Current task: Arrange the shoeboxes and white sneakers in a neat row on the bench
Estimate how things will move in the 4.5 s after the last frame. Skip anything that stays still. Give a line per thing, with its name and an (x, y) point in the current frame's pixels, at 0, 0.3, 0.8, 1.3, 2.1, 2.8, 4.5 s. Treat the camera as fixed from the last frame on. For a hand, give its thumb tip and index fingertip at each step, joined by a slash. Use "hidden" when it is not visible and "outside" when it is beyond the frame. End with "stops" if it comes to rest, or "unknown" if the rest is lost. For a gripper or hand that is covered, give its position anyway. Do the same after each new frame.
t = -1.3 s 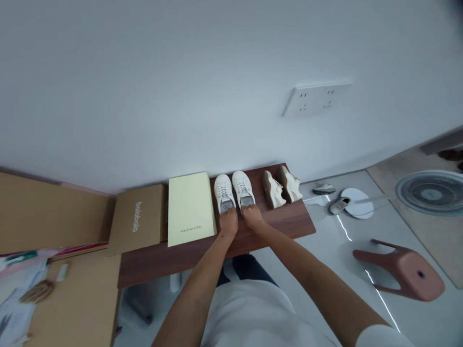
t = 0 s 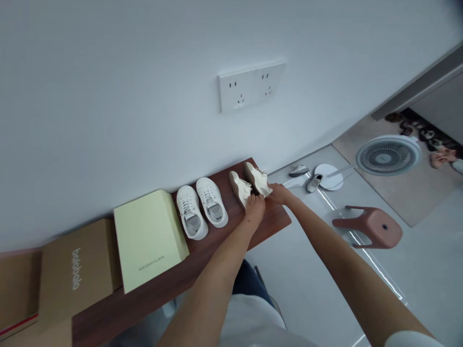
brown balabala shoebox: (78, 270) (78, 270) (78, 270) (78, 270) (78, 270) (78, 270) (57, 296)
small cream sneaker: (258, 179) (257, 182) (251, 176) (249, 178) stops
left hand: (258, 202)/(260, 201) (251, 204)/(252, 203) (241, 202)/(243, 197) (241, 203)/(243, 198) (245, 205)/(243, 197) (203, 242)/(201, 234) outside/(37, 337)
right hand: (269, 197)/(267, 188) (266, 200)/(265, 194) (262, 197)/(258, 192) (259, 195)/(253, 190) (252, 195)/(253, 189) (227, 212)/(230, 206) (71, 310)/(114, 270)

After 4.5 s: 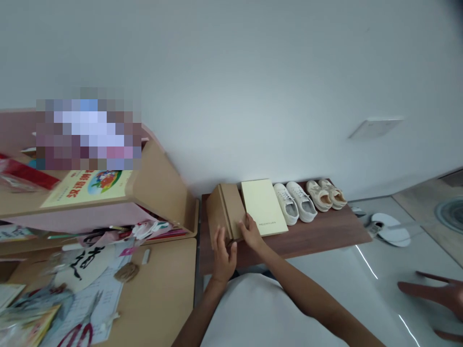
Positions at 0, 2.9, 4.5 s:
brown balabala shoebox: (226, 214) (236, 204) (236, 204)
left hand: (231, 244)/(222, 229) (294, 225)/(288, 225) (290, 238)/(283, 233)

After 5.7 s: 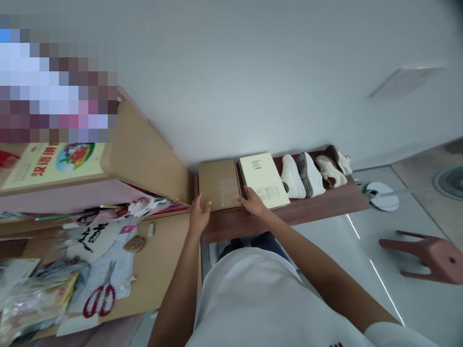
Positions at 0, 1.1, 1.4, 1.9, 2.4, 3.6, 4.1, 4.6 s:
brown balabala shoebox: (219, 184) (219, 184) (219, 184) (220, 183) (215, 179) (222, 184) (228, 181) (215, 178)
left hand: (209, 203)/(202, 194) (209, 196)/(205, 192) (209, 196)/(208, 195) (197, 194)/(202, 193) (202, 197)/(206, 194) (205, 196)/(215, 198) (215, 196)/(221, 198) (200, 197)/(199, 195)
right hand: (235, 197)/(242, 187) (230, 194)/(239, 186) (230, 193)/(237, 187) (233, 191)/(236, 187) (230, 188)/(239, 184) (229, 193)/(234, 184) (242, 189)/(242, 181) (232, 189)/(236, 180)

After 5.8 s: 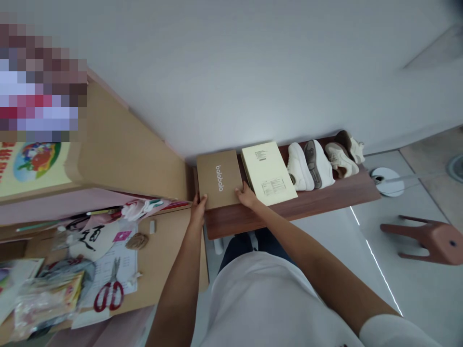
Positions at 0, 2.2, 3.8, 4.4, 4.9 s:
pale yellow shoebox: (268, 173) (270, 172) (271, 168) (279, 166) (274, 167)
left hand: (206, 194)/(201, 190) (255, 181)/(256, 183) (258, 183)/(253, 180) (263, 179)/(269, 186) (262, 182)/(258, 184)
right hand: (235, 189)/(242, 180) (282, 180)/(283, 170) (288, 178)/(285, 168) (304, 174)/(296, 166) (296, 183)/(290, 169)

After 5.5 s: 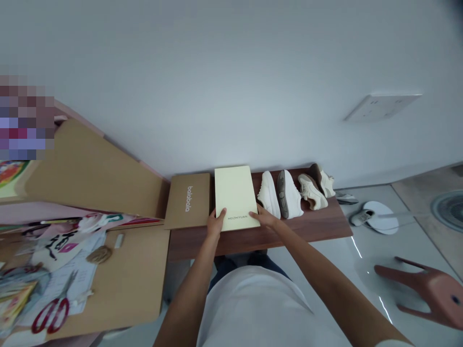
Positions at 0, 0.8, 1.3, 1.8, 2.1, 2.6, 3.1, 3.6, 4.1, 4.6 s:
white sneaker: (289, 195) (289, 195) (289, 195) (289, 195) (289, 195) (290, 193) (291, 192) (286, 187) stops
left hand: (226, 209)/(223, 208) (226, 209)/(223, 208) (231, 206)/(218, 198) (271, 208)/(262, 197) (273, 213)/(261, 203) (275, 212)/(268, 210) (278, 207)/(273, 209) (276, 206)/(273, 205) (272, 205)/(272, 205) (279, 201)/(275, 197)
right hand: (248, 213)/(246, 204) (245, 212)/(244, 205) (261, 202)/(264, 193) (290, 198)/(288, 192) (297, 203)/(296, 197) (293, 208)/(293, 209) (294, 204)/(297, 207) (288, 203)/(287, 202) (285, 204)/(282, 205) (288, 200)/(289, 200)

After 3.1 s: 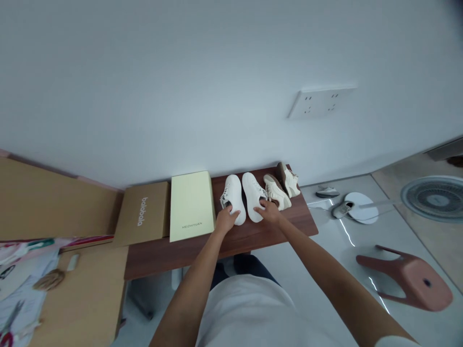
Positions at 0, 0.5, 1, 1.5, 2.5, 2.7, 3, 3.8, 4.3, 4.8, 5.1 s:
small cream sneaker: (276, 192) (276, 192) (276, 192) (276, 192) (274, 192) (274, 191) (271, 188) stops
left hand: (238, 213)/(235, 215) (237, 213)/(237, 211) (235, 211)/(237, 210) (239, 207)/(238, 202) (282, 211)/(280, 208) (281, 210)/(279, 207) (280, 205)/(278, 201) (276, 198)/(277, 196) (279, 197)/(276, 191) (250, 205)/(247, 194) (209, 217)/(207, 207)
right hand: (255, 208)/(258, 211) (249, 208)/(250, 207) (247, 209)/(246, 210) (248, 205)/(251, 205) (291, 197)/(292, 192) (292, 196)/(292, 192) (293, 194)/(291, 188) (291, 195)/(286, 189) (284, 192)/(285, 190) (261, 197)/(262, 194) (232, 204)/(233, 199)

